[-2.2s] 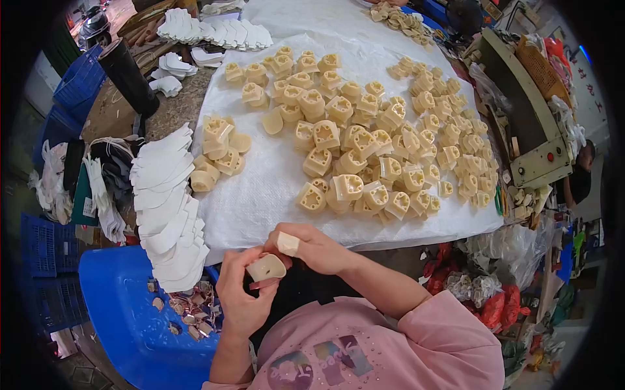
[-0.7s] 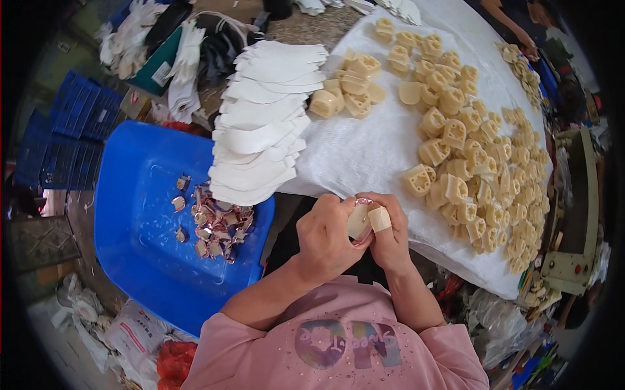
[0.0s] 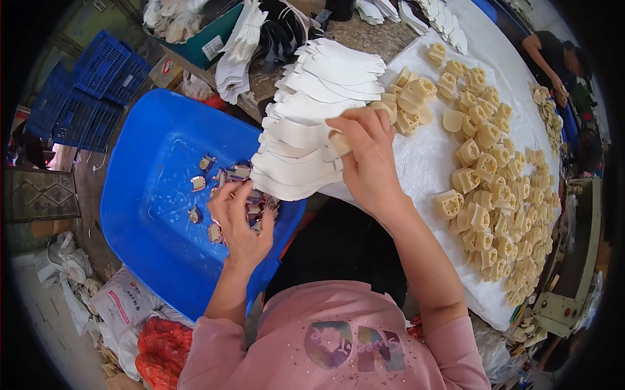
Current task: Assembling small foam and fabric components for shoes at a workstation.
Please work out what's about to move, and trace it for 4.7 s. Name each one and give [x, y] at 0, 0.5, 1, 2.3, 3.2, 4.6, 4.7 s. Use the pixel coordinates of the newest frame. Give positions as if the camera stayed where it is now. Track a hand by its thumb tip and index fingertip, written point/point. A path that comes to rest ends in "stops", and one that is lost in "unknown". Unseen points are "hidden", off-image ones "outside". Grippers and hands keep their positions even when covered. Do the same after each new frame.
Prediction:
white-backed metallic pink strip: [301, 135] [409, 144] [332, 181] [391, 152] [403, 175] [388, 209] [387, 211]
beige plastic shoe heel: [384, 110] [384, 110] [374, 113] hidden [402, 152] stops
beige plastic shoe heel: hidden hidden hidden [434, 140] [429, 151] [424, 168] [424, 168]
left hand: [263, 208]/[251, 184] [324, 198]/[327, 167] [332, 189]/[348, 174] [387, 156]/[401, 139] [403, 181]/[418, 167] [392, 220]/[410, 208] [390, 220]/[407, 208]
right hand: [346, 150]/[332, 129] [412, 171]/[415, 162] [382, 134]/[375, 106] [427, 165]/[437, 137] [429, 169]/[428, 149] [414, 233]/[435, 229] [413, 231]/[432, 226]

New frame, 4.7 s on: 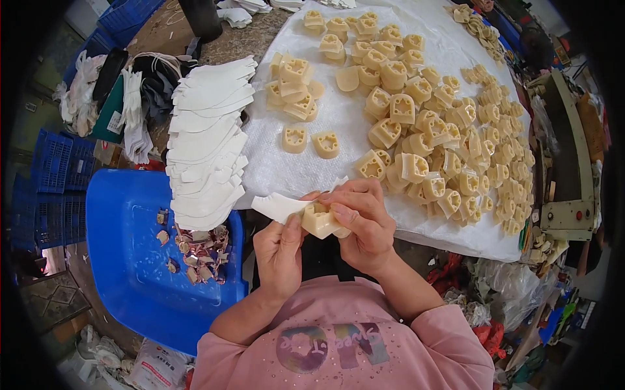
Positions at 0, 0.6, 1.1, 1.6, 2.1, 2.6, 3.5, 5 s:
white-backed metallic pink strip: [289, 207] [289, 202] [305, 200] [318, 222] [307, 215] [333, 213] [332, 220] [326, 219]
beige plastic shoe heel: [321, 219] [310, 204] [315, 203] [328, 230] [319, 220] [323, 232] [318, 224] [326, 219]
left hand: [290, 217]/[312, 195] [277, 209]/[288, 196] [297, 218]/[303, 197] [321, 223]/[316, 219] [308, 228]/[311, 225] [317, 241]/[315, 239] [313, 232]/[309, 233] [321, 221]/[314, 216]
right hand: [329, 215]/[332, 207] [330, 216]/[322, 206] [334, 214]/[325, 207] [334, 231]/[328, 227] [328, 233]/[323, 221] [358, 213]/[341, 203] [346, 219]/[330, 201] [345, 230]/[341, 215]

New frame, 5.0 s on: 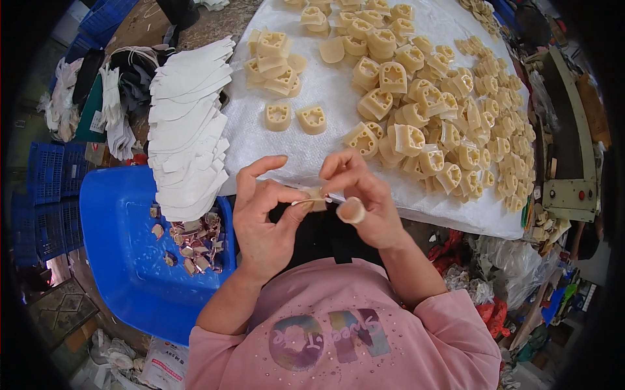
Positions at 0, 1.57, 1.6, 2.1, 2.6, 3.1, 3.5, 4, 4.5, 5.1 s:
white-backed metallic pink strip: [312, 200] [289, 190] [289, 194] [290, 195] [310, 188] [307, 220] [319, 225] [311, 182] [300, 182] [200, 234]
beige plastic shoe heel: [312, 200] [303, 207] [304, 209] [302, 197] [311, 193] [310, 206] [313, 208] [304, 200] [295, 200] [190, 235]
left hand: [308, 202]/[300, 197] [288, 195]/[286, 162] [290, 196]/[286, 163] [252, 185]/[292, 152] [325, 214]/[292, 160] [317, 214]/[311, 182] [331, 213]/[305, 193] [322, 200]/[293, 191] [317, 200]/[281, 189] [203, 240]/[177, 229]
right hand: [333, 211]/[328, 195] [309, 215]/[289, 189] [312, 214]/[292, 186] [321, 195]/[300, 168] [315, 199]/[317, 184] [317, 192]/[323, 193] [326, 187]/[313, 187] [320, 188]/[304, 178] [305, 196]/[296, 174] [239, 175]/[222, 164]

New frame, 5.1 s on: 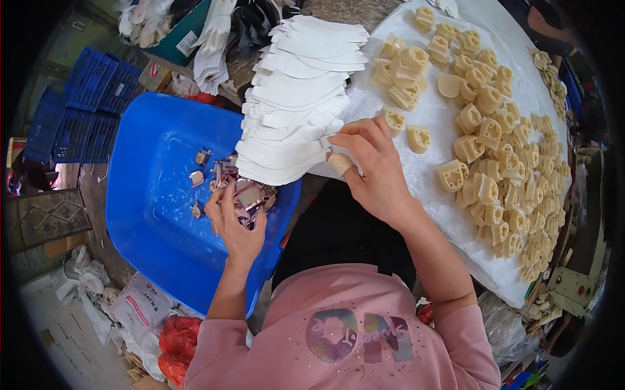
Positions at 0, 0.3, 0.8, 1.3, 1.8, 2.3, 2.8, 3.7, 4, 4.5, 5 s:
beige plastic shoe heel: [418, 138] [418, 138] [418, 138] [418, 138] [418, 138] [418, 138] [418, 138] [398, 160] [429, 201] [416, 218] [411, 211]
white-backed metallic pink strip: [285, 163] [285, 163] [252, 161] [255, 166] [270, 171] [449, 160] [395, 197] [328, 164] [358, 174] [374, 191] [367, 192]
left hand: [258, 206]/[238, 185] [254, 170]/[234, 142] [266, 169]/[240, 141] [265, 173]/[246, 151] [244, 155]/[252, 150] [241, 153]/[249, 150] [380, 201]/[383, 189] [328, 169]/[343, 149] [354, 176]/[372, 165] [390, 200]/[410, 204] [385, 205]/[401, 198]
right hand: [341, 160]/[332, 143] [308, 163]/[298, 147] [262, 163]/[251, 150] [263, 168]/[253, 152] [284, 160]/[269, 159] [456, 142]/[466, 136] [415, 201]/[412, 189] [401, 177]/[404, 155] [424, 210]/[443, 187] [414, 212]/[436, 210] [410, 206]/[434, 203]

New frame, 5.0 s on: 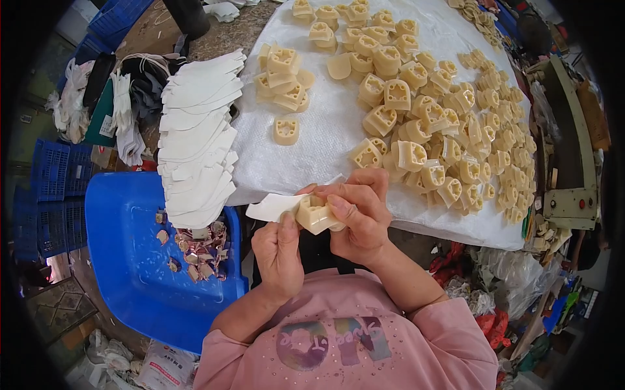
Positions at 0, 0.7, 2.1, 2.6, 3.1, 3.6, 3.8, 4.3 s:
beige plastic shoe heel: [314, 214] [311, 203] [289, 201] [324, 222] [321, 211] [326, 227] [330, 221] [325, 211]
white-backed metallic pink strip: [281, 206] [296, 208] [308, 179] [332, 211] [327, 211] [339, 236] [329, 225] [313, 204]
left hand: [286, 216]/[309, 202] [296, 213]/[298, 202] [285, 214]/[284, 210] [312, 231]/[314, 229] [309, 221]/[312, 218] [317, 229]/[317, 232] [315, 224]/[316, 223] [320, 212]/[316, 204]
right hand: [321, 206]/[326, 200] [331, 219]/[326, 217] [326, 222]/[329, 206] [357, 213]/[337, 208] [337, 214]/[324, 207] [328, 224]/[324, 203] [325, 204]/[317, 187] [329, 205]/[328, 197]

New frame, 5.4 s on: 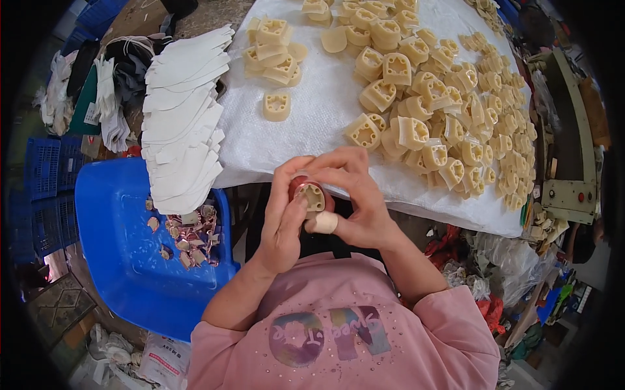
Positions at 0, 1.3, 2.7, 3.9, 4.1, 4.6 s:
beige plastic shoe heel: [311, 199] [305, 187] [324, 203] [288, 193] [255, 204] [179, 227]
white-backed metallic pink strip: [300, 185] [291, 188] [317, 223] [302, 181] [267, 191] [185, 228]
left hand: [303, 197]/[310, 158] [253, 181]/[286, 138] [335, 207]/[314, 179] [308, 192]/[274, 176] [273, 202]/[235, 187] [193, 224]/[166, 211]
right hand: [312, 211]/[309, 176] [321, 180]/[298, 159] [335, 174]/[324, 181] [325, 164]/[295, 165] [290, 174]/[270, 169] [236, 155]/[227, 142]

